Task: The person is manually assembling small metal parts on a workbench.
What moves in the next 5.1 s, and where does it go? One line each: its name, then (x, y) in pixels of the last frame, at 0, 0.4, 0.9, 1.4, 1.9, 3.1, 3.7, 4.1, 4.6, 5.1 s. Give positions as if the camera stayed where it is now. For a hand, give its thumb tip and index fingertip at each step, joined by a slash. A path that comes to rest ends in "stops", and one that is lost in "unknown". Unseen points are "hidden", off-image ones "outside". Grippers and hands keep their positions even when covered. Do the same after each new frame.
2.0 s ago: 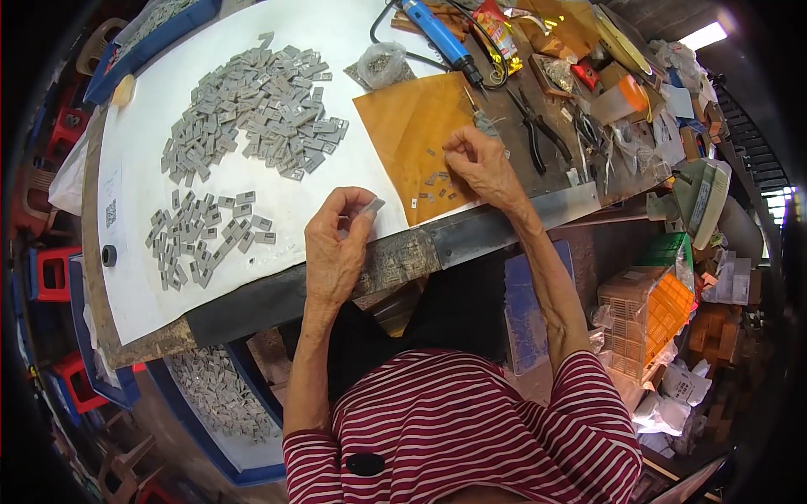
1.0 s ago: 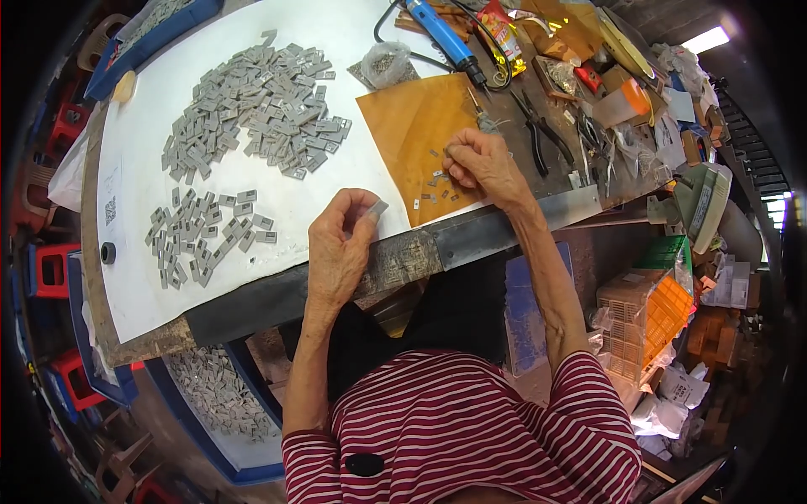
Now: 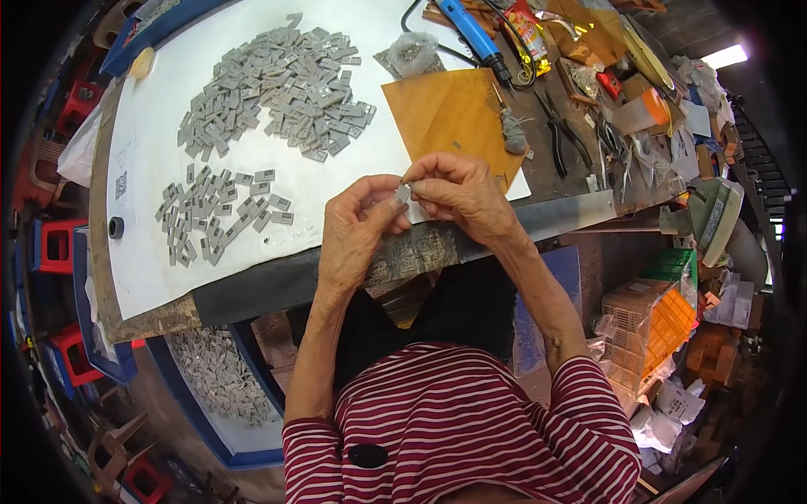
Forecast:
grey rectangular metal plate: (402, 194) (390, 193) (389, 195) (391, 198) (392, 199) (378, 205) (344, 200) (307, 185) (285, 192) (285, 191)
left hand: (396, 198)/(404, 185) (385, 192)/(386, 182) (379, 189)/(378, 189) (384, 194)/(384, 195) (385, 196)/(387, 198) (372, 207)/(371, 196) (333, 207)/(331, 195) (269, 230)/(266, 216) (269, 231)/(268, 218) (294, 218)/(296, 205)
right hand: (417, 187)/(408, 181) (419, 181)/(410, 176) (406, 200)/(404, 191) (404, 199)/(406, 190) (405, 200)/(404, 194) (397, 207)/(388, 197) (368, 203)/(365, 191) (323, 186)/(324, 176) (312, 186)/(311, 175) (358, 153)/(359, 142)

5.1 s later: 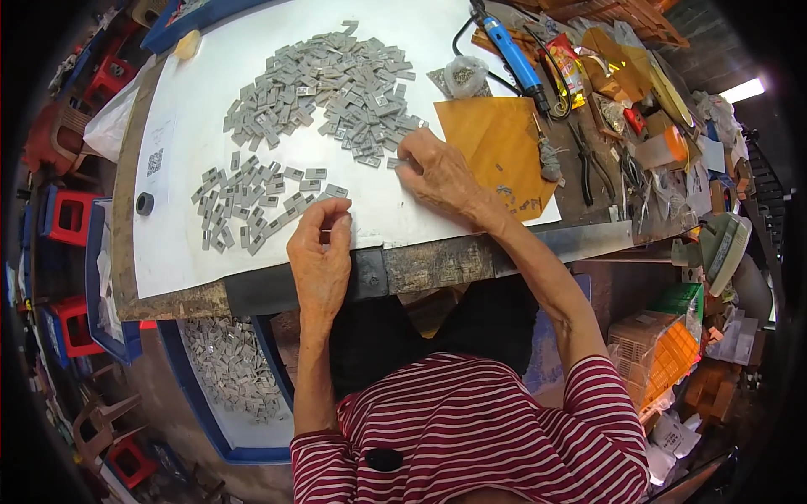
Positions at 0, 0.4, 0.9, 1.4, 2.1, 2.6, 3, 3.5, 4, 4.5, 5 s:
grey rectangular metal plate: (396, 164) (410, 180) (435, 203) (447, 217) (443, 215) (441, 215) (439, 214) (439, 213) (429, 220) (435, 222) (434, 233)
tiny metal clip: hidden hidden hidden hidden hidden (494, 169) (499, 166) (478, 189) (440, 209) (442, 215) (436, 212)
left hand: (344, 218)/(346, 206) (394, 206)/(393, 185) (435, 215)/(435, 190) (436, 215)/(439, 207) (435, 217)/(437, 207) (438, 223)/(439, 207) (436, 223)/(436, 208) (436, 223)/(434, 206) (428, 226)/(431, 212) (436, 221)/(435, 221) (428, 216)/(431, 221)
right hand: (407, 165)/(409, 155) (418, 187)/(420, 176) (448, 202)/(443, 196) (458, 216)/(455, 217) (501, 168)/(505, 168) (502, 173)/(505, 167) (501, 168)/(504, 168) (485, 189)/(481, 185) (447, 207)/(442, 197) (449, 215)/(442, 198) (443, 210)/(438, 200)

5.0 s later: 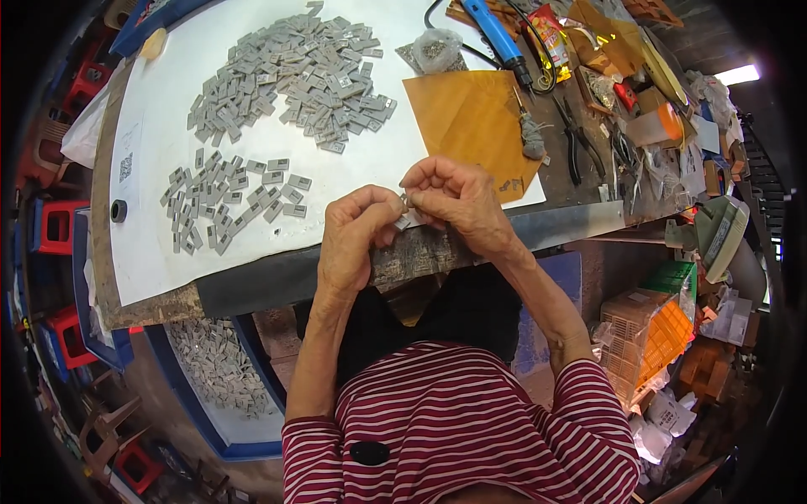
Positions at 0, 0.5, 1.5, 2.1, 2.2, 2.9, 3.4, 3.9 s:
tiny metal clip: (405, 198) (398, 203) (403, 206) (416, 202) (416, 202) (419, 215) (417, 222) hidden
left hand: (397, 203)/(401, 208) (384, 206)/(393, 211) (390, 205)/(402, 216) (398, 213)/(413, 217) (401, 217)/(412, 212) (403, 222)/(407, 205) (410, 229)/(411, 211) (409, 230)/(411, 213)
right hand: (412, 196)/(407, 185) (405, 201)/(398, 198) (413, 202)/(412, 206) (425, 196)/(428, 210) (423, 197)/(427, 210) (426, 211)/(429, 217) (426, 220)/(435, 226) (422, 220)/(421, 222)

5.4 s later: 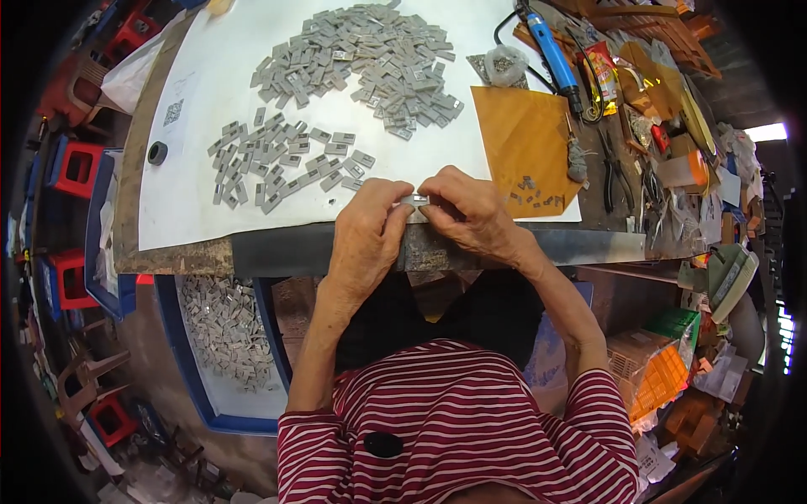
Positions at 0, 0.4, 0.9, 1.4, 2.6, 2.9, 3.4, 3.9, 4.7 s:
grey rectangular metal plate: (415, 200) (376, 199) (324, 203) (325, 196) (362, 181) stops
left hand: (405, 210)/(407, 189) (374, 205)/(376, 189) (337, 208)/(334, 192) (328, 203)/(326, 189) (317, 200)/(316, 192) (309, 199)/(309, 193) (369, 206)/(376, 190) (404, 208)/(411, 195) (386, 151)/(391, 133)
right hand: (429, 209)/(426, 192) (398, 205)/(392, 192) (373, 203)/(365, 186) (451, 194)/(449, 181) (496, 213)/(494, 202) (530, 194)/(527, 186) (538, 182)/(536, 179) (508, 201)/(511, 194) (508, 206)/(512, 200)

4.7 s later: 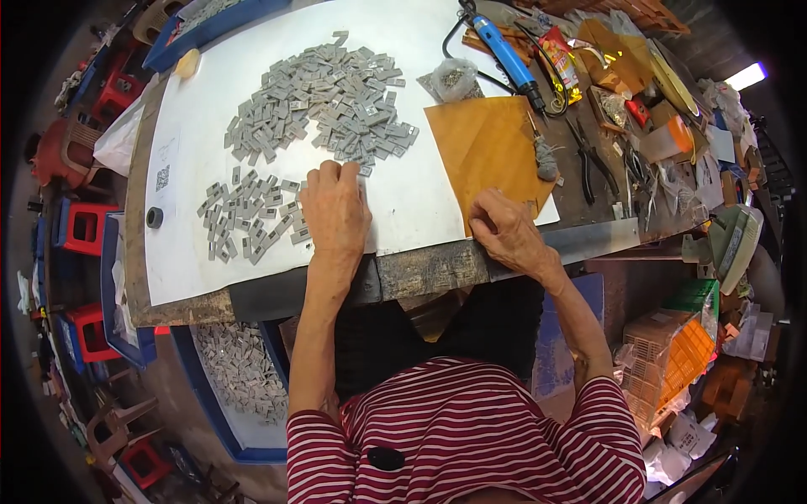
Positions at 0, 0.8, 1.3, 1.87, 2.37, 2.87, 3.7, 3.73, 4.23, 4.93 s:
grey rectangular metal plate: (363, 170) (391, 180) (396, 188) (429, 216) (426, 221) (431, 226) (438, 233) stops
tiny metal clip: hidden (477, 204) (467, 202) (440, 215) (435, 220) (444, 221) (454, 201) (455, 201) (453, 204) (446, 233)
left hand: (354, 189)/(355, 171) (384, 186)/(387, 176) (385, 189)/(386, 182) (420, 224)/(420, 221) (419, 234)/(418, 228) (423, 237)/(423, 232) (427, 242)/(430, 235) (428, 242)/(430, 235) (428, 242)/(431, 235) (428, 240)/(429, 226)
right hand: (480, 220)/(482, 214) (485, 204)/(480, 199) (473, 202)/(468, 202) (450, 214)/(442, 210) (441, 219)/(435, 210) (449, 223)/(441, 212) (464, 198)/(455, 201) (464, 198)/(456, 202) (460, 201)/(455, 205) (451, 232)/(446, 218)

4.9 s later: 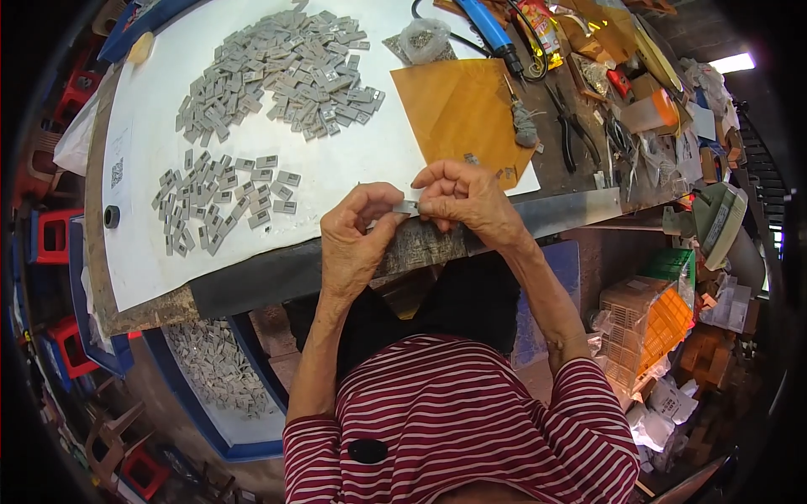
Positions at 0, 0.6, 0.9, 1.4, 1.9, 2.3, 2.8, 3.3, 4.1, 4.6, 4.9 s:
grey rectangular metal plate: (405, 207) (405, 207) (405, 210) (406, 209) (408, 206) (399, 209) (393, 212) (372, 212) (360, 211) (332, 169) (309, 161)
left hand: (398, 213)/(399, 198) (402, 216)/(404, 200) (403, 215)/(404, 200) (399, 216)/(402, 199) (402, 218)/(404, 195) (393, 221)/(389, 203) (384, 223)/(382, 205) (364, 223)/(363, 206) (353, 222)/(353, 203) (321, 222)/(316, 203) (310, 224)/(304, 209)
right hand: (423, 204)/(417, 189) (418, 206)/(413, 196) (415, 206)/(412, 196) (417, 206)/(414, 200) (418, 202)/(415, 197) (412, 198)/(407, 200) (406, 203)/(397, 201) (388, 219)/(382, 204) (372, 215)/(369, 201) (342, 178)/(343, 163) (321, 164)/(322, 152)

